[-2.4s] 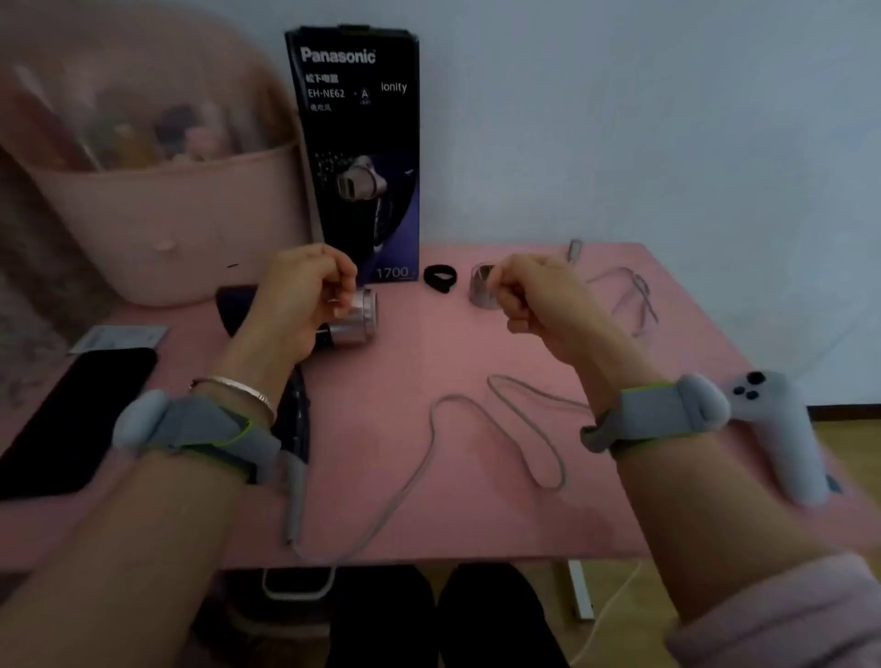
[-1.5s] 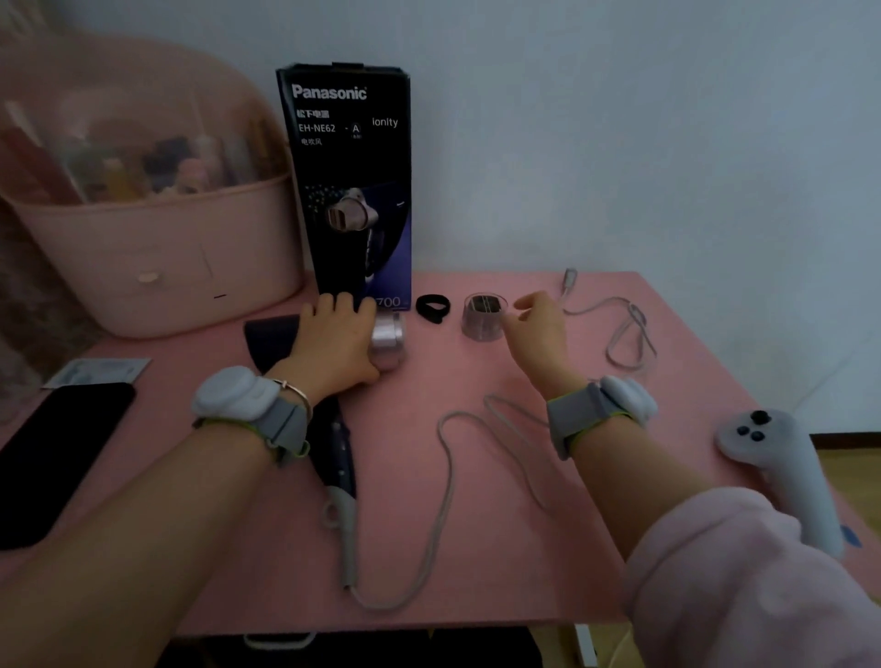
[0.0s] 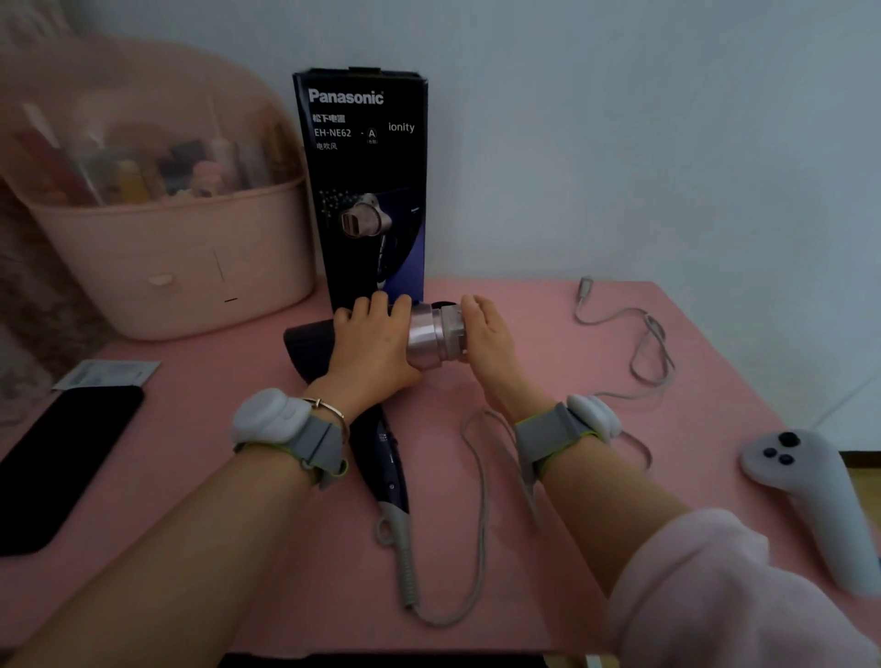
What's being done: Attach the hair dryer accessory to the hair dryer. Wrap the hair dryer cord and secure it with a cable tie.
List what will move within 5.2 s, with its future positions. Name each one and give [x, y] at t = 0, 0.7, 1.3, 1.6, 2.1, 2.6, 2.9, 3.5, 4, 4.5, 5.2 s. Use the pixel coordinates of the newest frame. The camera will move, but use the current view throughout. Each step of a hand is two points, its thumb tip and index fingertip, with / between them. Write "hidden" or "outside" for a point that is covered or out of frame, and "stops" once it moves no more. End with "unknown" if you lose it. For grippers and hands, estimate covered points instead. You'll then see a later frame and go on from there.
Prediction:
translucent hair dryer nozzle: [453, 333] [448, 340] [433, 345] [420, 359] stops
gray power cord: [482, 427] [482, 427] [482, 427] [478, 439] [445, 418] [408, 439] [397, 434] [397, 430] [408, 427] [397, 429] [391, 435]
left hand: [419, 370]/[405, 302] [401, 375]/[397, 304] [394, 352]/[400, 310] [446, 428]/[439, 438] [450, 404]/[470, 425] [462, 410]/[445, 430] [423, 381]/[430, 413] [431, 398]/[433, 403] [459, 400]/[438, 397] [420, 372]/[421, 406] [412, 377]/[419, 393]
right hand: [464, 294]/[451, 298] [467, 299]/[448, 315] [494, 362]/[482, 363] [472, 421]/[478, 393] [421, 345]/[425, 345] [412, 349]/[405, 349] [431, 395]/[426, 397] [459, 376]/[444, 367] [457, 388]/[454, 390] [430, 382]/[415, 362] [422, 436]/[419, 439]

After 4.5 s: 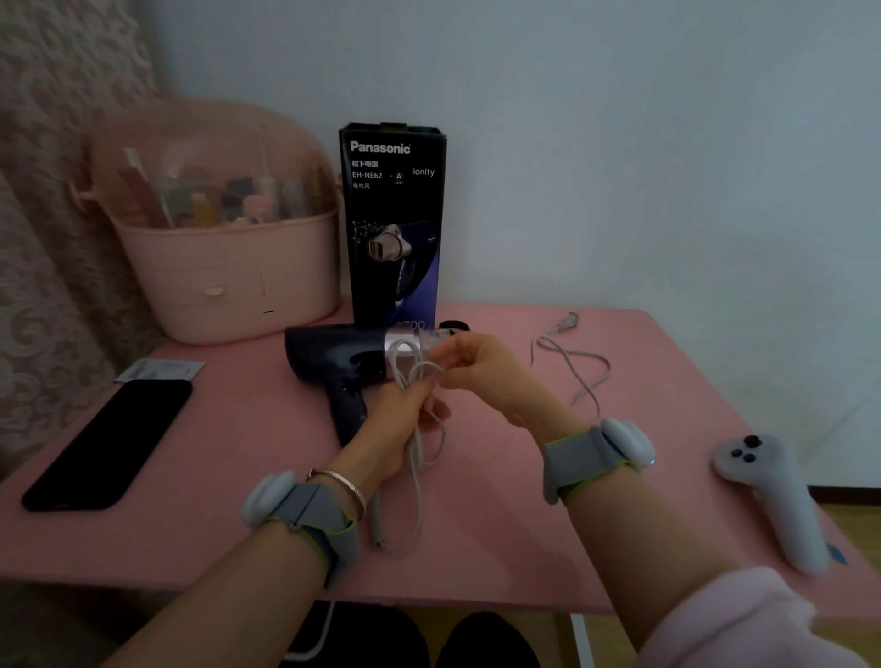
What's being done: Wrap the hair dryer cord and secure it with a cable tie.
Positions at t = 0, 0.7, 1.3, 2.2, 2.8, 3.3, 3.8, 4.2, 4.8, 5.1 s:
gray power cord: [417, 402] [410, 411] [414, 404] [428, 404] [417, 405] [419, 399] [428, 403] [421, 402] [432, 410] [437, 413]
left hand: [432, 374]/[432, 401] [425, 378]/[431, 391] [456, 394]/[422, 399] [469, 396]/[463, 399] [458, 400]/[444, 401] [450, 380]/[450, 386] [464, 395]/[465, 382] [451, 384]/[443, 390] [467, 417]/[469, 393] [465, 397]/[474, 384]
right hand: [440, 382]/[428, 364] [432, 429]/[429, 433] [500, 405]/[495, 397] [436, 355]/[433, 359] [480, 393]/[469, 393] [453, 346]/[452, 337] [448, 358]/[444, 369] [456, 407]/[469, 425] [443, 380]/[436, 374] [409, 374]/[420, 361]

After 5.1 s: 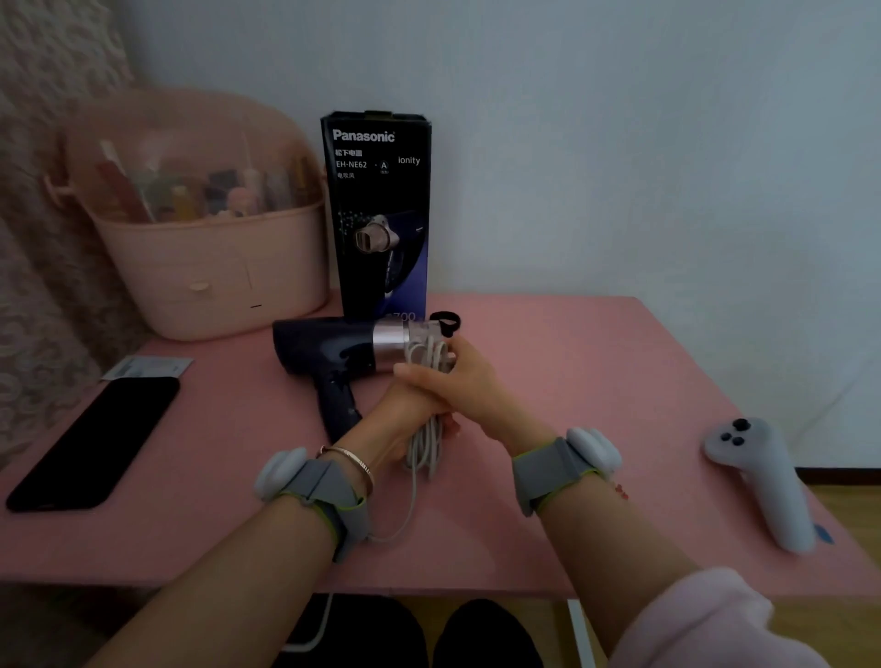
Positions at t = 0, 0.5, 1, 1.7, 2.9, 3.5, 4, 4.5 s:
gray power cord: [425, 404] [432, 395] [425, 380] [417, 376] [423, 383] stops
black velcro cable tie: [446, 322] [446, 322] [446, 322] [447, 331] [468, 384] [466, 404] [465, 400] [487, 350]
left hand: [454, 387]/[463, 374] [456, 415]/[454, 412] [451, 378]/[455, 392] [452, 382]/[434, 383] [458, 384]/[450, 395] [456, 378]/[455, 381] [449, 389]/[442, 392] [454, 387]/[457, 387]
right hand: [397, 365]/[408, 352] [429, 332]/[437, 362] [467, 350]/[452, 335] [461, 349]/[454, 343] [472, 350]/[478, 347] [472, 380]/[463, 367] [481, 380]/[483, 366] [490, 352]/[485, 339]

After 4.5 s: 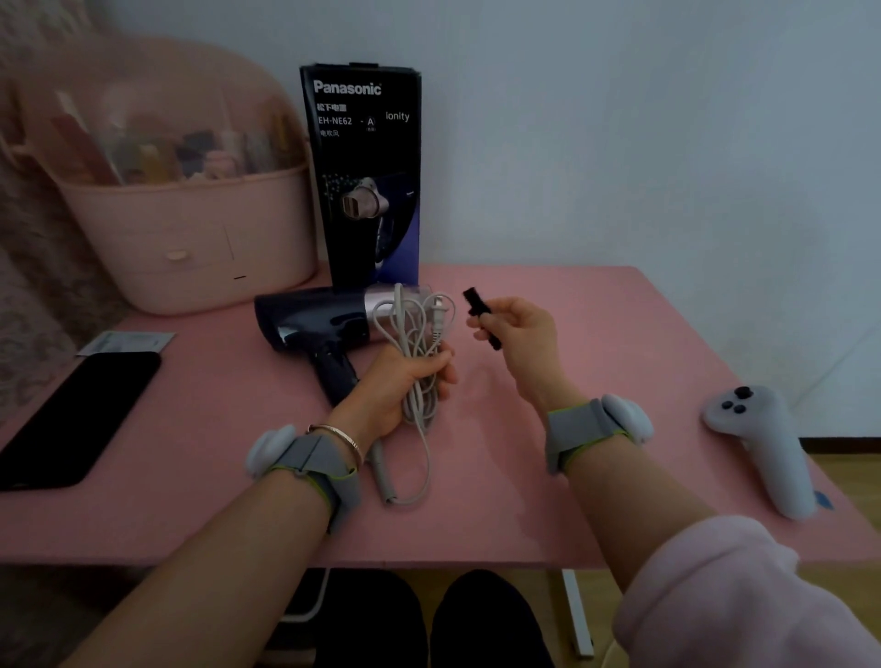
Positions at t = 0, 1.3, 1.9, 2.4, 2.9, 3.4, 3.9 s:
gray power cord: [417, 353] [419, 349] [436, 346] [446, 365] [451, 365] [442, 356] [466, 368]
black velcro cable tie: [482, 315] [404, 352] [415, 359] [436, 360] [439, 355] [465, 353] [470, 364]
left hand: [448, 358]/[451, 358] [445, 371]/[448, 366] [451, 385]/[456, 354] [465, 400]/[472, 387] [452, 351]/[470, 373] [437, 344]/[456, 358] [458, 359]/[481, 367]
right hand: [485, 322]/[480, 308] [399, 348]/[436, 349] [407, 336]/[419, 347] [441, 341]/[448, 357] [445, 336]/[449, 356] [474, 358]/[465, 361] [472, 349]/[463, 327]

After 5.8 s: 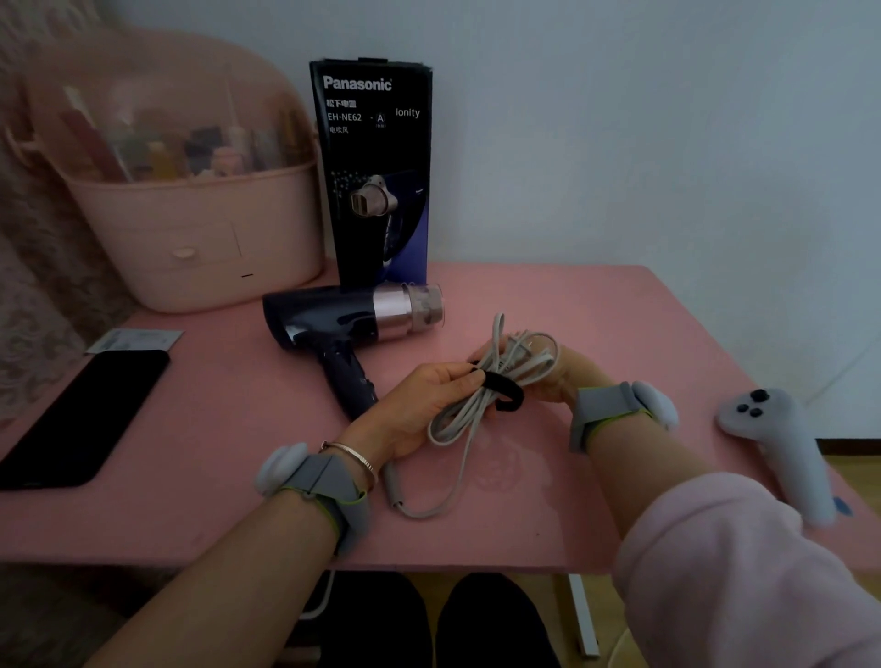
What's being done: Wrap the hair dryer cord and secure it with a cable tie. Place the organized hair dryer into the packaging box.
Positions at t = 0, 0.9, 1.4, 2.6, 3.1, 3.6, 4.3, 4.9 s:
gray power cord: [489, 381] [466, 377] [443, 372] [439, 357] [457, 351] [460, 354] [427, 371] [380, 347]
black velcro cable tie: [504, 387] [469, 362] [446, 352] [455, 349] [460, 341] [465, 344] [422, 365] hidden
left hand: [481, 376]/[502, 385] [463, 360]/[481, 378] [442, 353]/[460, 361] [430, 346]/[429, 352] [445, 342]/[443, 350] [449, 343]/[446, 356] [340, 362]/[337, 338] [344, 373]/[347, 359]
right hand: [500, 359]/[481, 348] [432, 342]/[420, 337] [460, 354]/[458, 348] [489, 375]/[489, 353] [471, 364]/[462, 335] [466, 360]/[457, 336] [417, 350]/[415, 349] [344, 402]/[394, 341]

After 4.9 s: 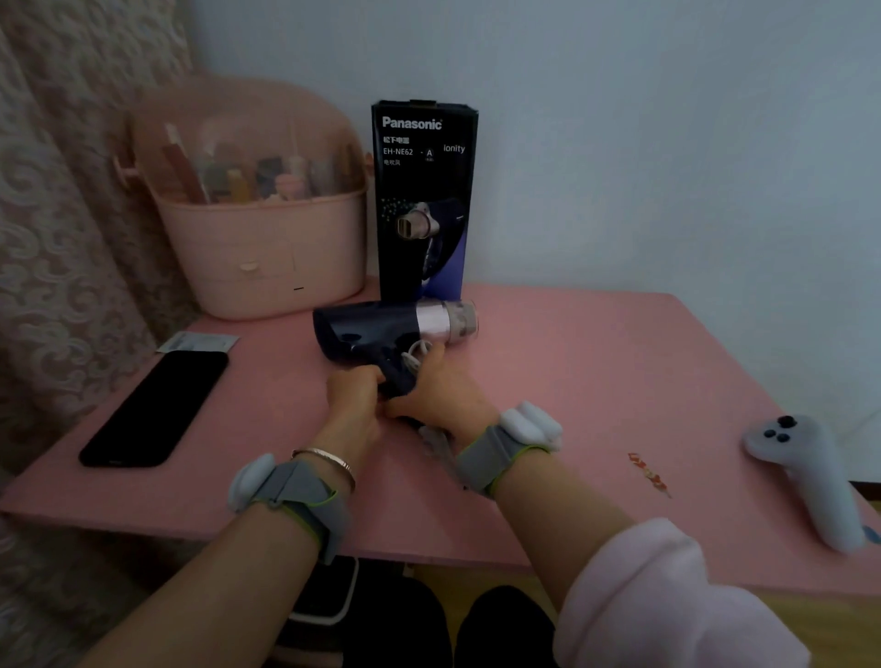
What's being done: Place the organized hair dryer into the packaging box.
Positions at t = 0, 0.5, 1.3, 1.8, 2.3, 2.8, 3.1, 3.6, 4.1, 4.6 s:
dark blue hair dryer: [381, 332] [392, 310] [449, 258] [449, 260] [453, 263] [459, 256] [459, 259] [470, 222] [504, 190] [525, 65]
translucent hair dryer nozzle: [463, 320] [462, 319] [402, 367] [403, 373] [424, 383] [461, 383] [478, 385] [509, 336] [540, 289] [612, 178]
gray power cord: [420, 358] [450, 341] [534, 367] [537, 340] [540, 333] [525, 352] [534, 337] [547, 296] [573, 248] outside
left hand: [386, 380]/[388, 367] [367, 381]/[369, 352] [448, 330]/[409, 279] [452, 327]/[402, 278] [468, 331]/[415, 294] [492, 314]/[427, 294] [498, 313]/[433, 299] [478, 288]/[474, 273] [408, 149]/[400, 90] [411, 141]/[416, 135]
right hand: [386, 406]/[432, 353] [434, 384]/[452, 332] [508, 362]/[501, 324] [504, 348]/[517, 304] [502, 343]/[515, 306] [503, 315]/[523, 289] [501, 306]/[519, 284] [512, 254]/[518, 216] [538, 209]/[556, 187] [573, 72]/[595, 9]

